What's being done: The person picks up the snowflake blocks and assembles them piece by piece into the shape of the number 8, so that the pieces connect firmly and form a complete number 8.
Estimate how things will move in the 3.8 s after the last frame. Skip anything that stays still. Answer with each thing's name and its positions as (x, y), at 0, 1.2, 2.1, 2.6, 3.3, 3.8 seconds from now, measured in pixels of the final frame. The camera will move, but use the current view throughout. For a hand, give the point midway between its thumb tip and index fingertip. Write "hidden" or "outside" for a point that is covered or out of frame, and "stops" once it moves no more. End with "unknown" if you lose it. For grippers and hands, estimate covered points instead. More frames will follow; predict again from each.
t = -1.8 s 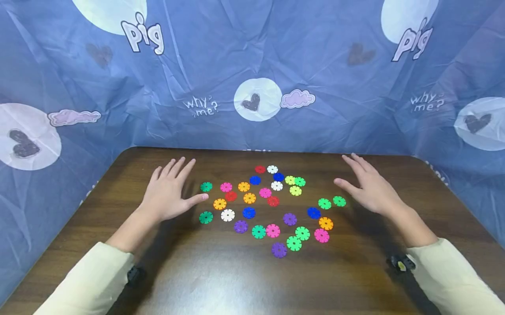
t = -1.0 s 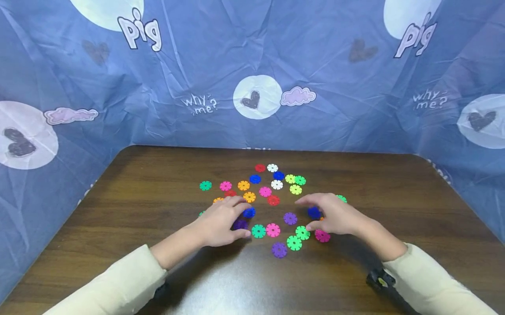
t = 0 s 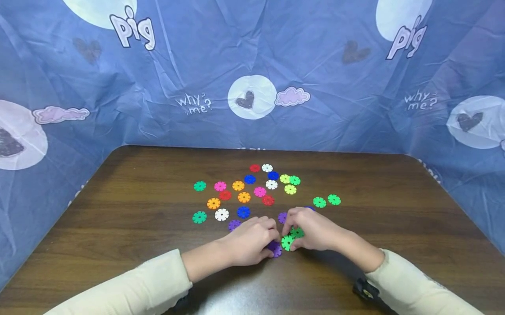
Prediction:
purple snowflake block: (275, 249) (258, 224) (257, 224) (261, 235) (259, 243) (243, 225)
light green snowflake block: (288, 242) (272, 218) (265, 217) (266, 226) (263, 231) (247, 213)
left hand: (272, 244) (256, 220) (255, 220) (258, 225) (257, 232) (242, 216)
right hand: (284, 239) (269, 214) (262, 214) (263, 219) (262, 224) (288, 221)

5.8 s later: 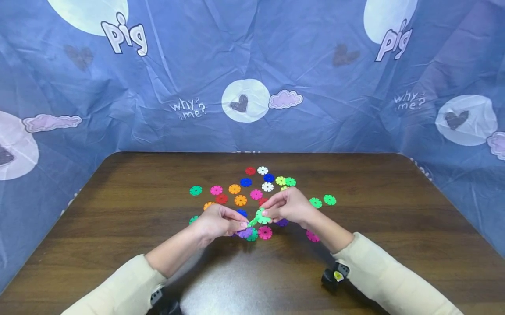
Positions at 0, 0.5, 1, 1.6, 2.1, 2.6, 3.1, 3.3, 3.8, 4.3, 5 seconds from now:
purple snowflake block: (245, 231) (244, 236) (244, 226) (243, 219) (241, 221) (243, 210) (248, 233) (248, 253) (246, 257) (240, 249) (232, 247)
light green snowflake block: (253, 222) (252, 226) (252, 218) (252, 214) (250, 215) (250, 203) (253, 225) (251, 243) (249, 246) (242, 238) (235, 235)
light green snowflake block: (264, 216) (262, 220) (264, 212) (263, 211) (261, 214) (260, 199) (258, 215) (254, 232) (252, 234) (245, 227) (239, 225)
pink snowflake block: (265, 233) (265, 233) (265, 233) (265, 233) (265, 233) (265, 233) (265, 233) (265, 233) (265, 233) (265, 233) (253, 218)
left hand: (246, 222) (245, 225) (245, 215) (242, 210) (242, 209) (241, 200) (242, 217) (244, 221) (247, 228) (241, 221) (236, 218)
right hand: (260, 210) (258, 214) (260, 206) (260, 205) (258, 207) (260, 193) (259, 209) (254, 222) (251, 225) (258, 224) (249, 215)

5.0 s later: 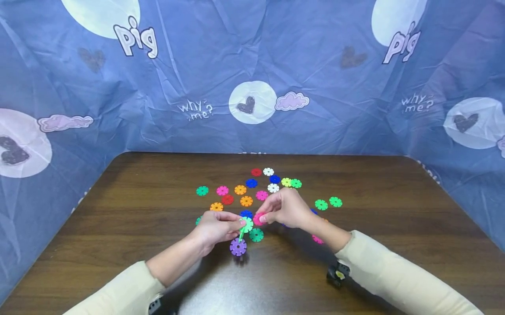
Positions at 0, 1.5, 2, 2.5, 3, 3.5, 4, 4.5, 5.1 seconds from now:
purple snowflake block: (238, 247) (254, 254) (247, 248) (241, 246) (239, 245) (239, 249) (249, 246) (269, 235) (277, 252)
light green snowflake block: (241, 235) (252, 243) (243, 238) (240, 235) (239, 234) (241, 238) (251, 235) (264, 226) (270, 244)
light green snowflake block: (246, 225) (250, 231) (241, 226) (240, 224) (241, 224) (245, 227) (253, 225) (258, 217) (261, 234)
pink snowflake block: (260, 219) (255, 220) (245, 214) (245, 215) (248, 214) (253, 219) (262, 217) (260, 206) (263, 222)
teal snowflake block: (256, 234) (256, 234) (256, 234) (261, 234) (260, 209) (264, 215) (272, 215) (264, 197) (263, 212)
left hand: (243, 219) (248, 223) (240, 219) (240, 216) (240, 216) (246, 218) (254, 215) (255, 211) (253, 217)
right hand: (255, 216) (252, 215) (252, 231) (257, 229) (258, 204) (258, 208) (265, 206) (266, 192) (263, 206)

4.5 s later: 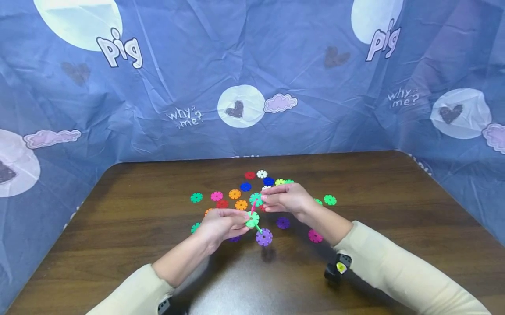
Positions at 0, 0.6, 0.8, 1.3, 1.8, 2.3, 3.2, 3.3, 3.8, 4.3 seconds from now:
purple snowflake block: (264, 237) (273, 254) (275, 257) (279, 262) (276, 257) (274, 258) (274, 263) (275, 263) (272, 268) (293, 255)
light green snowflake block: (259, 228) (265, 246) (267, 251) (269, 256) (266, 251) (265, 253) (265, 256) (266, 256) (264, 260) (282, 251)
light green snowflake block: (252, 220) (257, 237) (257, 243) (258, 249) (255, 245) (254, 246) (255, 247) (256, 247) (255, 250) (270, 247)
pink snowflake block: (253, 209) (257, 225) (257, 230) (255, 237) (253, 233) (252, 233) (255, 235) (255, 235) (255, 237) (264, 236)
teal snowflake block: (256, 199) (257, 215) (256, 220) (254, 226) (250, 223) (250, 223) (255, 225) (256, 224) (258, 227) (262, 225)
pink snowflake block: (316, 235) (316, 235) (316, 235) (316, 235) (316, 235) (310, 234) (265, 216) (266, 216) (262, 219) (265, 214)
left hand: (248, 215) (247, 221) (249, 219) (251, 221) (248, 219) (248, 219) (252, 219) (253, 218) (255, 219) (259, 219)
right hand: (259, 195) (257, 208) (255, 213) (256, 217) (300, 224) (304, 228) (263, 212) (262, 213) (259, 216) (261, 211)

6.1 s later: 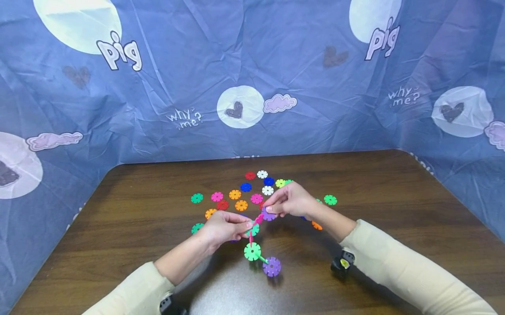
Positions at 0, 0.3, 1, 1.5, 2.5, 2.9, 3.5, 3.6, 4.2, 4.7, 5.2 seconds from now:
purple snowflake block: (271, 266) (266, 272) (286, 257) (301, 253) (302, 255) (301, 254) (300, 257) (300, 257) (299, 263) (301, 261) (311, 248)
light green snowflake block: (263, 260) (257, 264) (276, 252) (292, 254) (291, 257) (292, 255) (291, 258) (291, 258) (288, 264) (289, 261) (304, 252)
light green snowflake block: (252, 251) (248, 253) (263, 247) (279, 255) (279, 259) (279, 258) (278, 259) (277, 260) (275, 264) (275, 262) (293, 257)
pink snowflake block: (251, 239) (249, 241) (258, 237) (270, 246) (269, 251) (269, 250) (269, 251) (269, 251) (267, 255) (267, 253) (282, 252)
teal snowflake block: (252, 228) (251, 230) (256, 226) (262, 237) (260, 243) (260, 241) (260, 242) (260, 242) (259, 245) (259, 244) (270, 247)
pink snowflake block: (259, 219) (259, 222) (259, 216) (261, 226) (259, 232) (260, 230) (260, 231) (260, 231) (261, 233) (259, 232) (266, 236)
purple snowflake block: (268, 213) (269, 217) (264, 207) (260, 216) (259, 220) (259, 219) (261, 220) (260, 221) (262, 223) stops
orange snowflake block: (317, 225) (317, 225) (317, 225) (317, 225) (317, 225) (317, 222) (295, 219) (289, 217) (269, 215) stops
right hand: (263, 208) (263, 212) (261, 199) (259, 212) (291, 209) (313, 221) (292, 214) (286, 213) (267, 211) (263, 211) (272, 203)

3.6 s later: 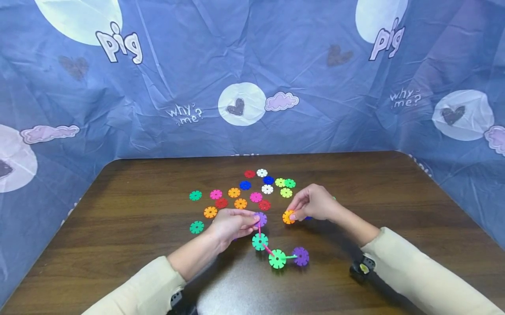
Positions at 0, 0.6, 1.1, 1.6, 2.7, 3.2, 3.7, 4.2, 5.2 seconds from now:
purple snowflake block: (300, 256) (298, 263) (300, 261) (311, 248) (293, 262) (288, 268) (282, 278) (288, 265) (307, 233)
light green snowflake block: (290, 257) (288, 264) (288, 261) (303, 252) (282, 262) (277, 267) (270, 275) (276, 264) (303, 241)
light green snowflake block: (277, 259) (275, 264) (275, 262) (292, 257) (267, 263) (263, 266) (257, 271) (262, 263) (296, 251)
pink snowflake block: (268, 250) (267, 254) (266, 253) (281, 252) (259, 254) (255, 257) (251, 260) (255, 253) (287, 252)
teal snowflake block: (260, 242) (259, 244) (258, 243) (270, 247) (251, 244) (248, 245) (247, 247) (248, 243) (276, 252)
pink snowflake block: (260, 230) (260, 233) (259, 231) (266, 235) (252, 233) (251, 234) (250, 237) (250, 231) (268, 243)
purple snowflake block: (260, 220) (262, 222) (262, 221) (263, 225) (255, 223) (254, 224) (255, 228) (254, 222) (261, 234)
orange snowflake block: (290, 217) (270, 214) (266, 213) (266, 213) (261, 213) (262, 215) (264, 220) (262, 215) (260, 223)
blue snowflake block: (309, 218) (309, 218) (309, 218) (309, 218) (287, 215) (274, 209) (275, 216) (271, 212) (260, 212)
left hand: (257, 214) (258, 215) (259, 215) (259, 219) (252, 216) (252, 216) (254, 219) (252, 215) (255, 229)
right hand: (286, 213) (267, 210) (264, 210) (272, 202) (282, 210) (270, 205) (269, 210) (265, 205) (261, 208)

